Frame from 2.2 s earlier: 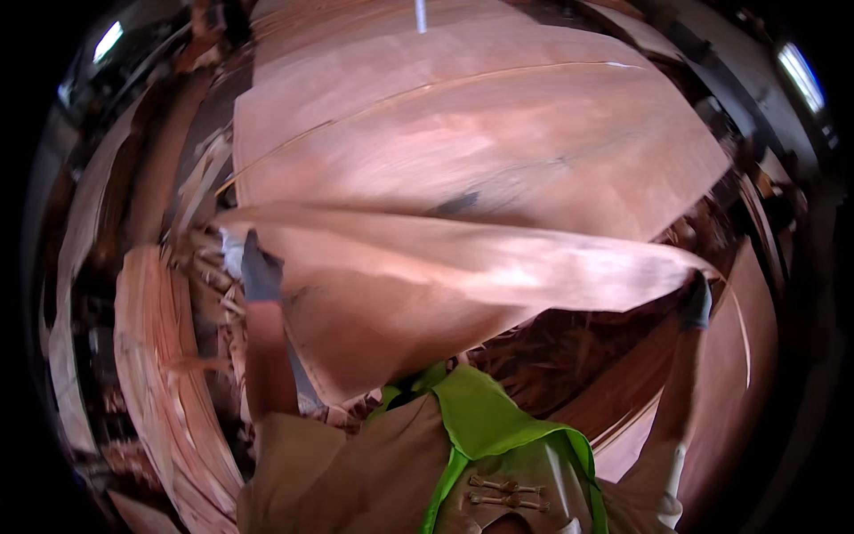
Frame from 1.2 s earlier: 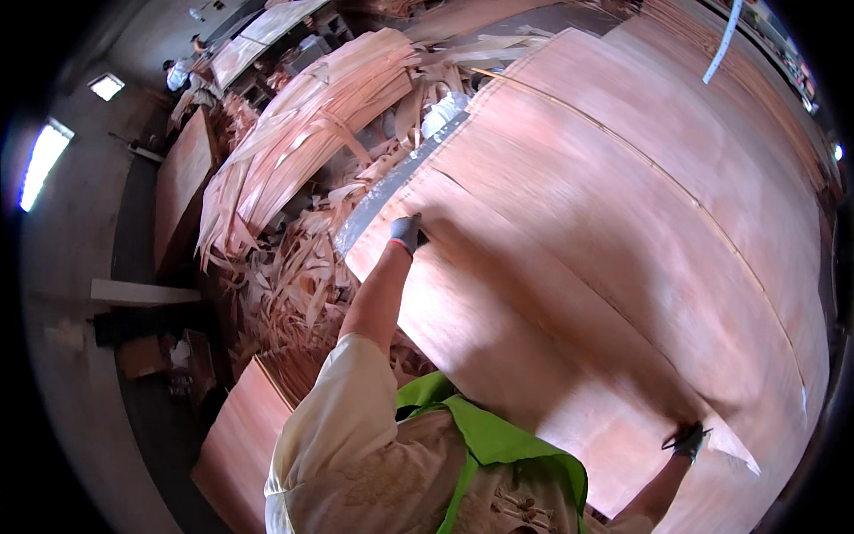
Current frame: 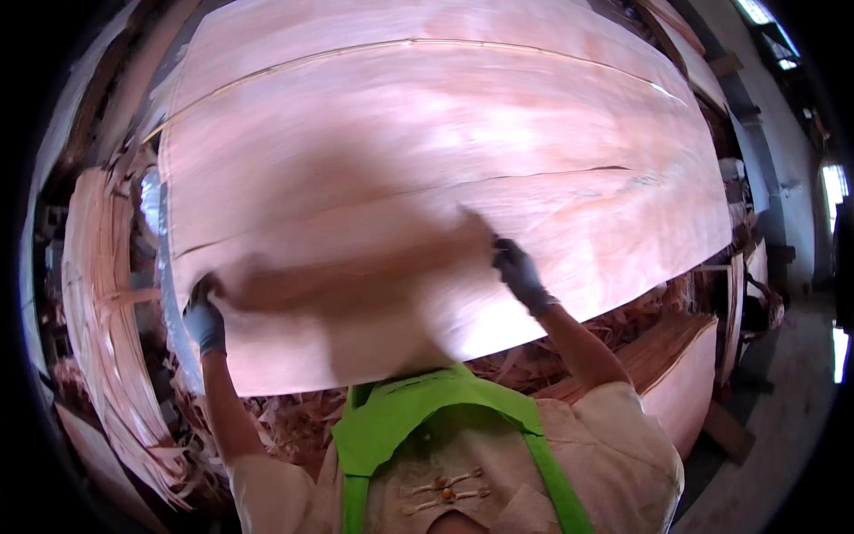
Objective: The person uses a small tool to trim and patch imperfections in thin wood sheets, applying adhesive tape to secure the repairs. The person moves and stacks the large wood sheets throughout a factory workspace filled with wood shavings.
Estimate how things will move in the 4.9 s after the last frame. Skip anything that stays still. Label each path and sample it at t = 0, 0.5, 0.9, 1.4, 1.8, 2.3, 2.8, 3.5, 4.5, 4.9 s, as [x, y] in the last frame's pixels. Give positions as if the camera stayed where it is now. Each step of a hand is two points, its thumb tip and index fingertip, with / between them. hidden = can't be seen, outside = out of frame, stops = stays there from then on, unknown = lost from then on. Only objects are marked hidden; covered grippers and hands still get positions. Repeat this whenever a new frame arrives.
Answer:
large split wood veneer sheet: [434, 220] [460, 198] stops
small dark knife: [495, 242] [246, 266] [272, 246] [306, 223] [338, 215] [430, 200] [592, 191] [352, 228] [256, 284] [283, 285]
left hand: [204, 296]/[204, 279] [205, 289]/[199, 280] [201, 280]/[181, 268] [199, 283]/[182, 270] [312, 244]/[282, 218] [319, 245]/[311, 215] [308, 250]/[307, 217] [308, 245]/[283, 222] [209, 314]/[198, 302] [253, 309]/[233, 285]
right hand: [498, 255]/[494, 241] [255, 270]/[261, 263] [190, 259]/[197, 255] [315, 224]/[326, 217] [342, 217]/[342, 209] [438, 199]/[442, 197] [600, 199]/[587, 191] [359, 241]/[354, 231] [268, 297]/[274, 287] [298, 287]/[297, 284]

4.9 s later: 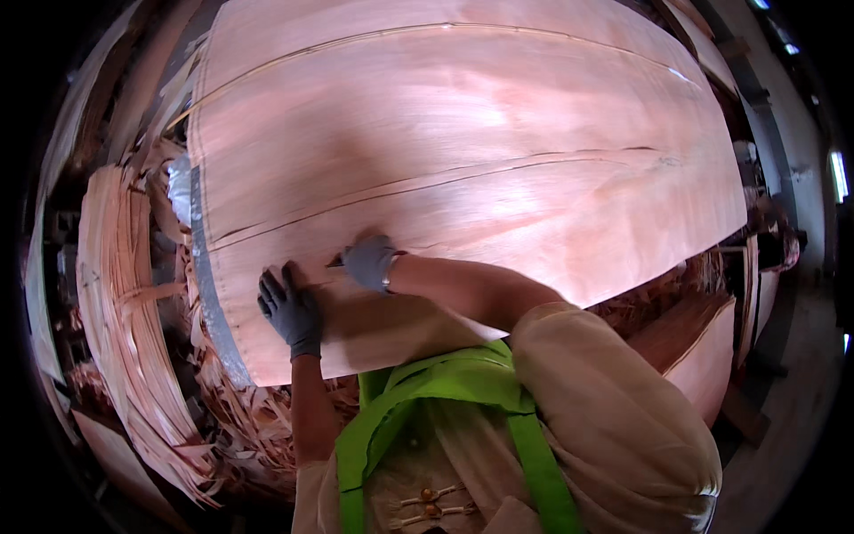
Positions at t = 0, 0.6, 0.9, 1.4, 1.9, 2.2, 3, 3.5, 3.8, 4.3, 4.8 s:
small dark knife: [336, 263] [458, 223] [470, 223] [593, 176] [615, 155] [561, 151] [601, 246] [553, 216] [574, 192] [617, 137] outside
thin veneer sliver: [427, 182] [427, 182] [427, 182] [427, 182] [427, 182] [433, 193] [644, 303] hidden hidden hidden hidden
narrow veneer offcut strip: hidden hidden hidden hidden hidden hidden [518, 214] [520, 219] [535, 318] hidden hidden
left hand: [303, 289]/[283, 264] [404, 254]/[378, 223] [443, 235]/[441, 202] [433, 242]/[432, 211] [435, 243]/[435, 211] [436, 240]/[435, 207] [453, 232]/[448, 202] [457, 221]/[444, 199] [455, 221]/[440, 201] [466, 221]/[449, 192] [307, 442]/[284, 441]
right hand: [353, 263]/[350, 262] [467, 228]/[461, 228] [490, 220]/[487, 215] [600, 175]/[591, 174] [621, 161]/[617, 148] [574, 151]/[568, 145] [601, 258]/[600, 240] [566, 219]/[561, 215] [620, 370]/[622, 367] [619, 137]/[617, 133] outside

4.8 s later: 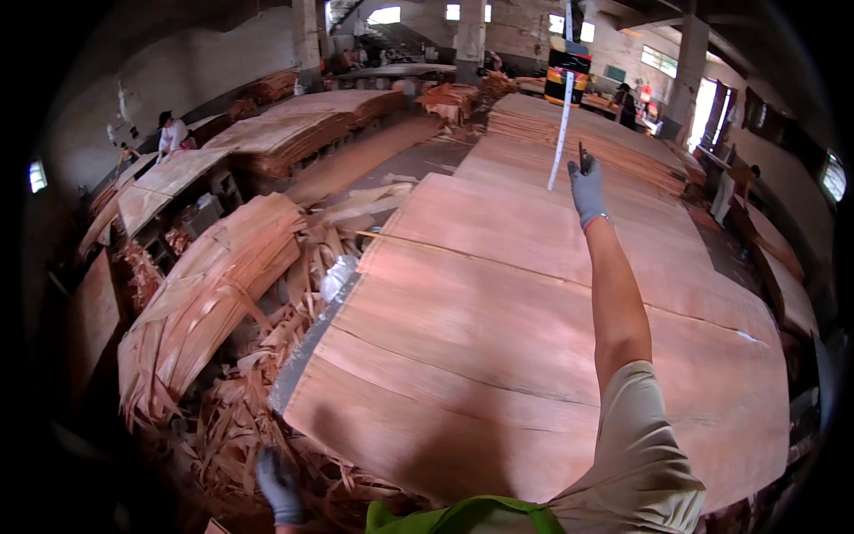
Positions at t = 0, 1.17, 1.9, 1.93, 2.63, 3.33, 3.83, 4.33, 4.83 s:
small dark knife: [582, 155] [602, 301] [669, 414] [672, 422] [363, 391] [341, 402] [375, 338] [354, 366] [466, 383]
white perforated tape strip: [559, 144] [561, 282] [633, 407] [634, 410] [356, 393] [336, 407] [377, 379] [353, 374] [458, 394]
left hand: [284, 466]/[271, 449] [610, 248]/[595, 243] [364, 491]/[368, 488] [359, 495]/[364, 493] [318, 388]/[320, 383] [322, 378]/[338, 372] [340, 341]/[352, 327] [343, 351]/[357, 344] [409, 370]/[428, 364]
right hand: [567, 162]/[581, 157] [566, 309]/[557, 317] [631, 434]/[635, 428] [626, 441]/[628, 434] [344, 399]/[344, 402] [329, 404]/[333, 408] [357, 342]/[376, 332] [347, 363]/[345, 367] [446, 381]/[445, 381]

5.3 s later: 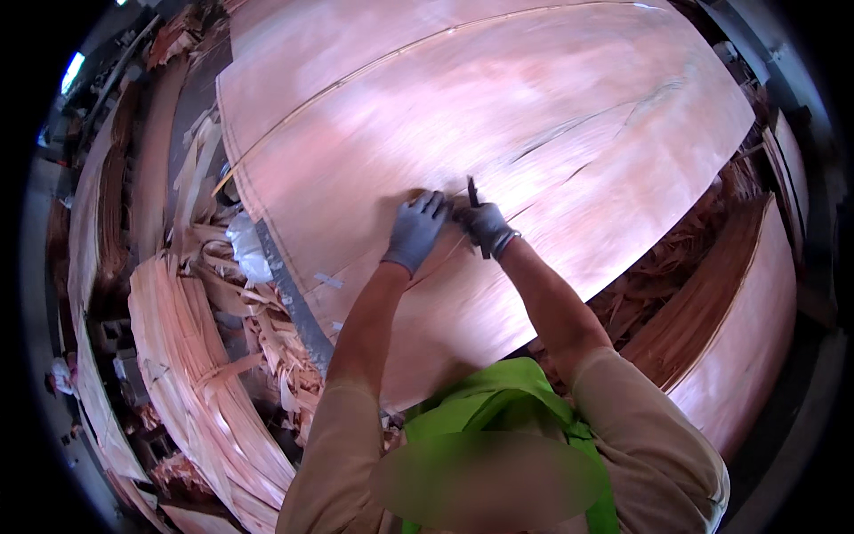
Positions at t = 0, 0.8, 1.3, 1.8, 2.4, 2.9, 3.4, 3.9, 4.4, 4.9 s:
small dark knife: [472, 194] [568, 177] [569, 238] [587, 122] [585, 141] [639, 128] [614, 102] [623, 128] [588, 125] [687, 87]
white perforated tape strip: [456, 208] [559, 185] [566, 230] [574, 127] [580, 128] [634, 128] [630, 104] [623, 104] [626, 97] hidden
left hand: [435, 218]/[445, 201] [540, 209]/[542, 188] [547, 206]/[553, 187] [557, 145]/[556, 126] [563, 145]/[565, 133] [598, 142]/[598, 131] [600, 123]/[606, 109] [605, 119]/[613, 109] [556, 285]/[548, 262] [565, 342]/[553, 328]
right hand: [455, 208]/[458, 218] [561, 191]/[556, 189] [564, 241]/[558, 238] [577, 133]/[580, 137] [571, 149]/[573, 159] [636, 137]/[634, 134] [616, 108]/[610, 100] [617, 133]/[614, 138] [593, 138]/[594, 138] [664, 112]/[654, 108]

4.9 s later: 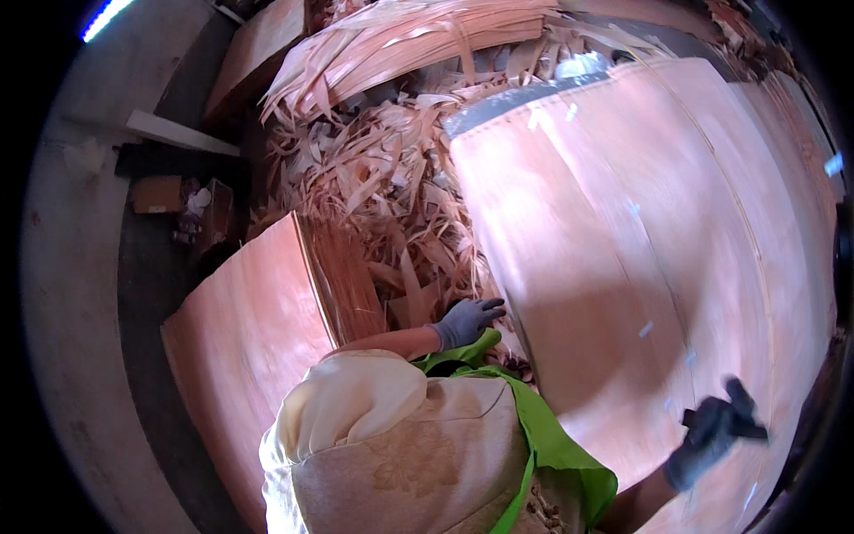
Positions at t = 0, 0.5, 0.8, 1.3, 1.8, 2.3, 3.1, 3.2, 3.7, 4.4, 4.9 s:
small dark knife: [747, 431] [678, 255] [504, 80] outside outside [385, 15] [415, 12] [415, 7] [426, 51] [376, 163] [342, 266]
ragged veneer patch piece: hidden hidden hidden [362, 25] [362, 25] [362, 25] [362, 25] [368, 27] [341, 10] outside outside
left hand: [486, 323]/[505, 311] [361, 255]/[368, 237] [343, 259]/[344, 242] [329, 147]/[334, 136] [344, 86]/[344, 78] [356, 27]/[359, 26] [341, 38]/[343, 38] [343, 26]/[342, 16] [343, 3]/[344, 3] outside outside
right hand: [727, 403]/[726, 398] [67, 306]/[68, 332] [131, 116]/[130, 132] outside outside [385, 17]/[384, 18] [407, 17]/[408, 18] [404, 16]/[406, 15] [425, 53]/[429, 53] [388, 190]/[391, 200] [346, 261]/[345, 265]

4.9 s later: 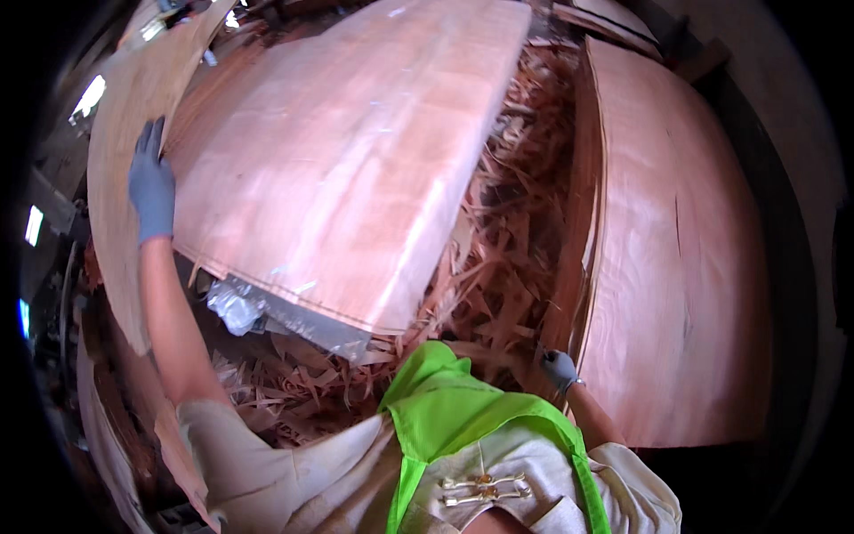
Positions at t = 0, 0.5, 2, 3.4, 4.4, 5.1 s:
small dark knife: [548, 358] [571, 291] [548, 85] [442, 40] [406, 81] [477, 40]
ragged veneer patch piece: [136, 147] [348, 69] [455, 117] [430, 90] stops
left hand: [154, 158]/[158, 119] [362, 70]/[373, 56] [442, 103]/[426, 85] [423, 78]/[406, 77] [415, 76]/[402, 76] [413, 80]/[400, 80]
right hand: [542, 358]/[545, 360] [566, 293]/[565, 294] [545, 88]/[544, 82] [447, 40]/[442, 40] [409, 75]/[409, 78] [480, 38]/[472, 40]

